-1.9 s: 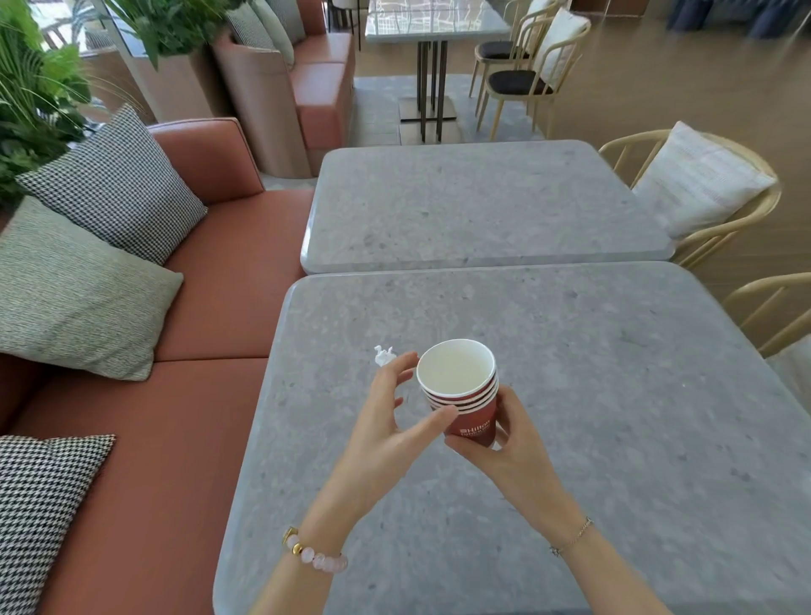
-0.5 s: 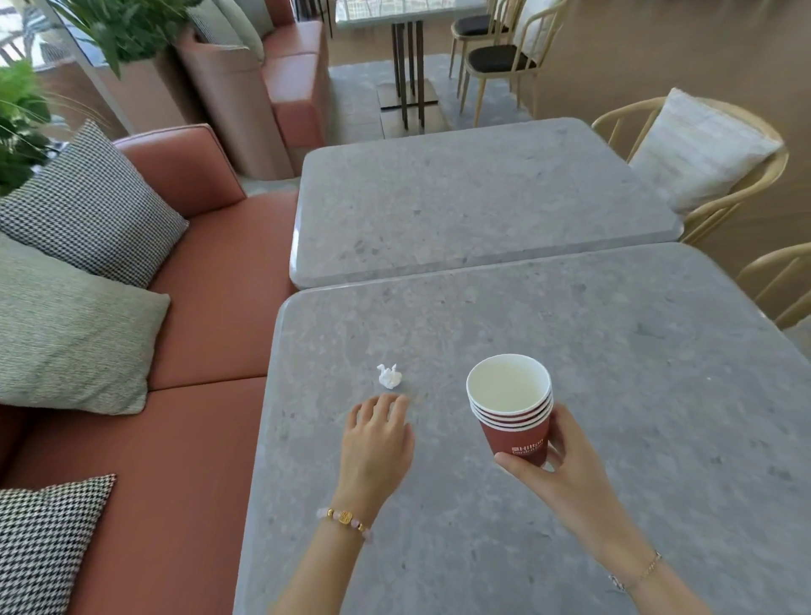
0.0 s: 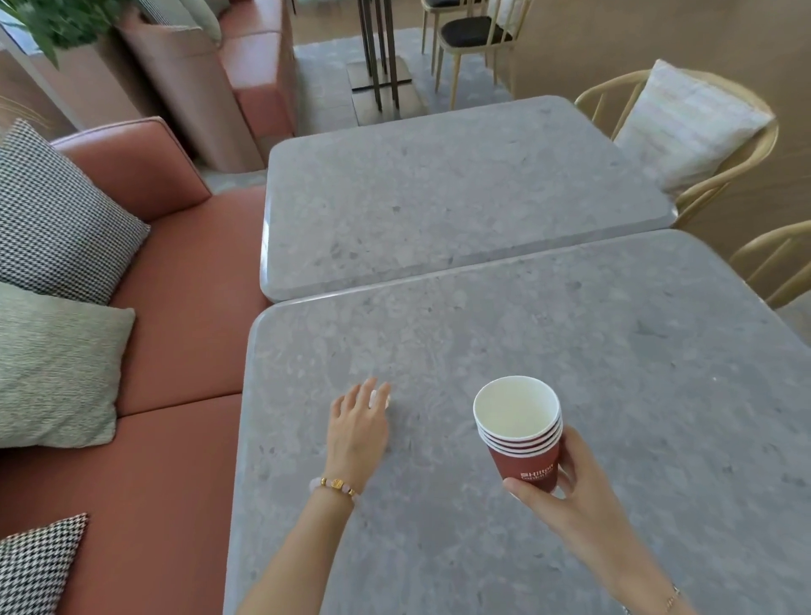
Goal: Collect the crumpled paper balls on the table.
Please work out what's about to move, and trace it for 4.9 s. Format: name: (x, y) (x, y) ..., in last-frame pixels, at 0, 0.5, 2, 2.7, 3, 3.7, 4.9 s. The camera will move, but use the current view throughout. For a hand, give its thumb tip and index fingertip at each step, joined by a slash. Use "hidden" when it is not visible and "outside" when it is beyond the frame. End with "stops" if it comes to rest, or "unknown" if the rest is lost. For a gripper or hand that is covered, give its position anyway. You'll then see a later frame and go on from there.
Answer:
stack of red paper cups: (520, 431) (524, 431) outside outside outside outside outside
crumpled white paper ball: (379, 399) (389, 408) outside outside outside outside outside
left hand: (376, 421)/(383, 389) (386, 420)/(390, 400) outside outside outside outside outside
right hand: (502, 492)/(524, 431) (506, 491)/(530, 435) outside outside outside outside outside

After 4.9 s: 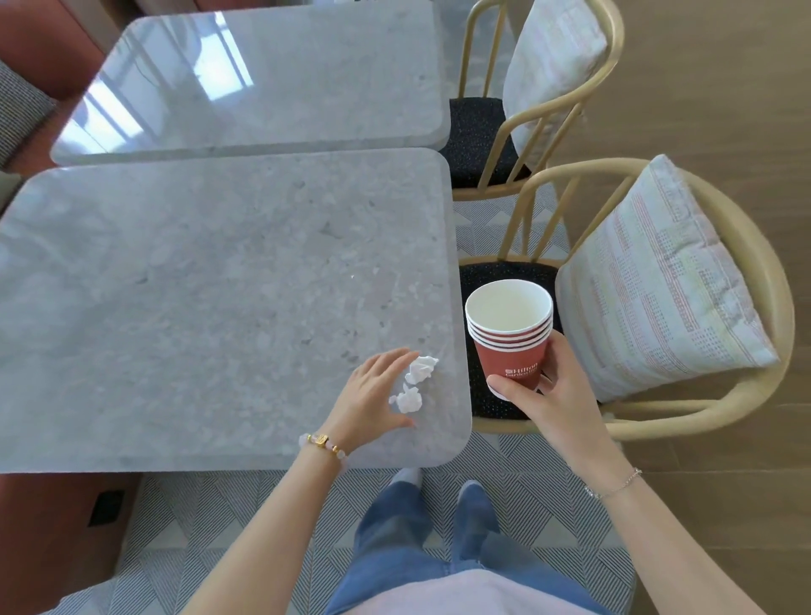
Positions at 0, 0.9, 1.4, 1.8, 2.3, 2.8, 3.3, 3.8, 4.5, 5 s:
stack of red paper cups: (509, 334) (519, 345) (520, 336) (556, 311) (653, 333) outside hidden hidden hidden hidden
crumpled white paper ball: (408, 401) (420, 392) (427, 355) (447, 295) (500, 283) (681, 438) hidden hidden hidden hidden
crumpled white paper ball: (421, 369) (425, 374) (428, 339) (445, 277) (500, 256) (681, 410) hidden hidden hidden hidden
left hand: (416, 425)/(416, 352) (424, 395)/(427, 370) (435, 361)/(433, 331) (462, 307)/(455, 271) (521, 298)/(519, 245) (691, 463)/(715, 409) unknown
right hand: (487, 383)/(512, 331) (490, 391)/(522, 342) (491, 381)/(523, 337) (518, 356)/(563, 306) (581, 375)/(660, 328) outside unknown

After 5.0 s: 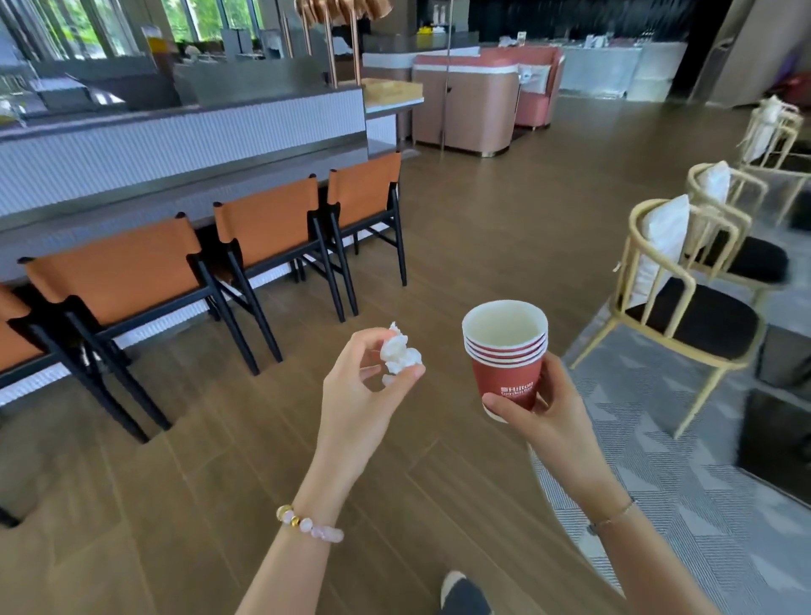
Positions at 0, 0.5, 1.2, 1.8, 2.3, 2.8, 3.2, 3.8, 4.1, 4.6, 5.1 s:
stack of red paper cups: (506, 356) (454, 231) (433, 168) (440, 139) (465, 115) (478, 104) (479, 94) (479, 81) (477, 80) (472, 71) (468, 69)
crumpled white paper ball: (404, 363) (396, 224) (387, 161) (405, 133) (436, 113) (453, 99) (458, 88) (463, 76) (462, 75) (459, 66) (457, 66)
crumpled white paper ball: (394, 347) (391, 215) (385, 155) (403, 129) (435, 110) (452, 96) (457, 86) (462, 74) (461, 74) (458, 65) (456, 65)
left hand: (419, 366)/(407, 342) (405, 228)/(398, 212) (394, 163)/(390, 152) (409, 135)/(407, 128) (439, 114)/(438, 109) (456, 99)/(454, 95) (461, 90)/(459, 85) (466, 76)/(464, 73) (464, 76)/(463, 73) (461, 67)/(459, 64) (459, 66)/(457, 64)
right hand: (484, 403)/(509, 353) (441, 259)/(456, 230) (421, 186)/(433, 171) (429, 151)/(440, 141) (456, 126)/(466, 116) (469, 113)/(478, 106) (472, 102)/(479, 94) (474, 87)/(480, 82) (473, 86)/(478, 80) (468, 76)/(474, 72) (465, 73)/(469, 69)

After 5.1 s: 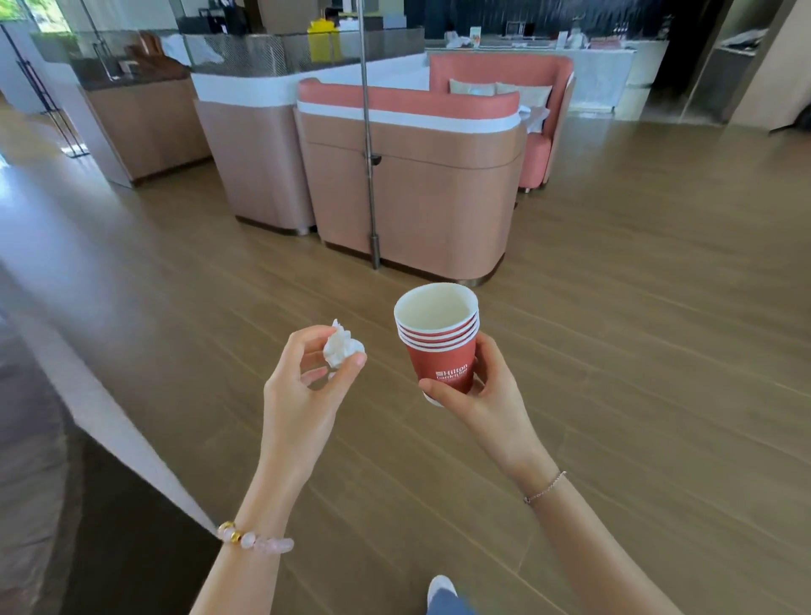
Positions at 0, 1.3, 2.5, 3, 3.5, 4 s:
stack of red paper cups: (438, 339) (250, 140) (150, 109) (119, 105) (100, 95) (86, 90)
crumpled white paper ball: (345, 354) (211, 141) (117, 105) (87, 100) (72, 92) (58, 86)
crumpled white paper ball: (337, 341) (207, 137) (113, 102) (84, 98) (69, 90) (55, 84)
left hand: (363, 354)/(348, 333) (219, 141)/(209, 134) (122, 105)/(115, 100) (92, 101)/(84, 95) (76, 92)/(70, 89) (62, 87)/(56, 83)
right hand: (420, 387)/(447, 334) (247, 157)/(253, 140) (148, 120)/(151, 111) (117, 114)/(120, 106) (99, 103)/(101, 96) (84, 98)/(87, 92)

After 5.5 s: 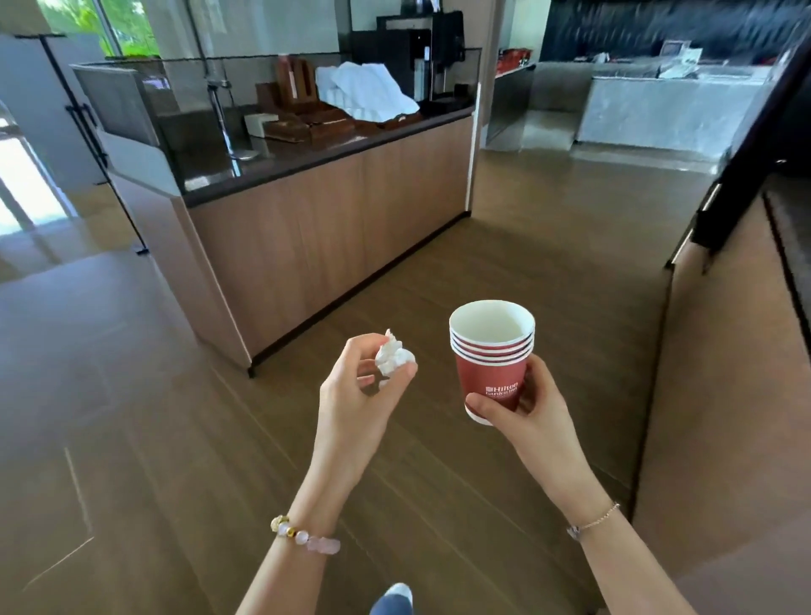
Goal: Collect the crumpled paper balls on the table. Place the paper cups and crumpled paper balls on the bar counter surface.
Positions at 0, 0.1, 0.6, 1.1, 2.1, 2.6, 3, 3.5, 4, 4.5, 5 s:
stack of red paper cups: (492, 356) (492, 322) (536, 271) (631, 230) outside outside outside outside outside outside outside
crumpled white paper ball: (397, 361) (404, 313) (461, 235) (573, 192) outside outside outside outside outside outside outside
crumpled white paper ball: (389, 350) (398, 302) (459, 228) (572, 188) outside outside outside outside outside outside outside
left hand: (412, 363)/(402, 346) (418, 315)/(409, 299) (470, 242)/(468, 229) (578, 203)/(579, 192) outside outside outside outside outside outside outside
right hand: (468, 403)/(494, 357) (465, 360)/(493, 319) (503, 285)/(531, 262) (599, 236)/(630, 220) outside outside outside outside outside outside outside

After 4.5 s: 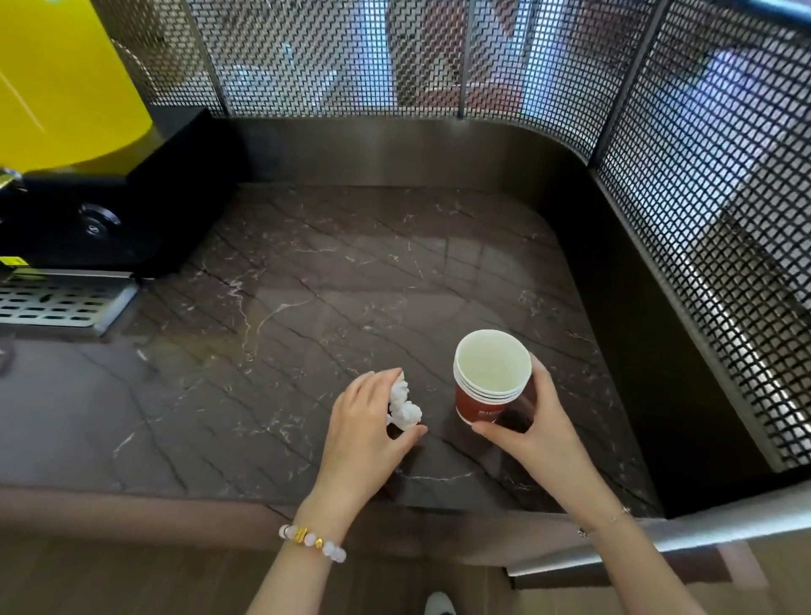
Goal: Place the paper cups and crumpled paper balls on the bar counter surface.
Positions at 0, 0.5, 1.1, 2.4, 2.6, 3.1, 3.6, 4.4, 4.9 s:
left hand: (423, 423)/(400, 366) (419, 410)/(398, 364) (456, 475)/(434, 404) unknown
right hand: (471, 430)/(506, 351) (524, 418)/(555, 338) (596, 506)/(641, 412) unknown

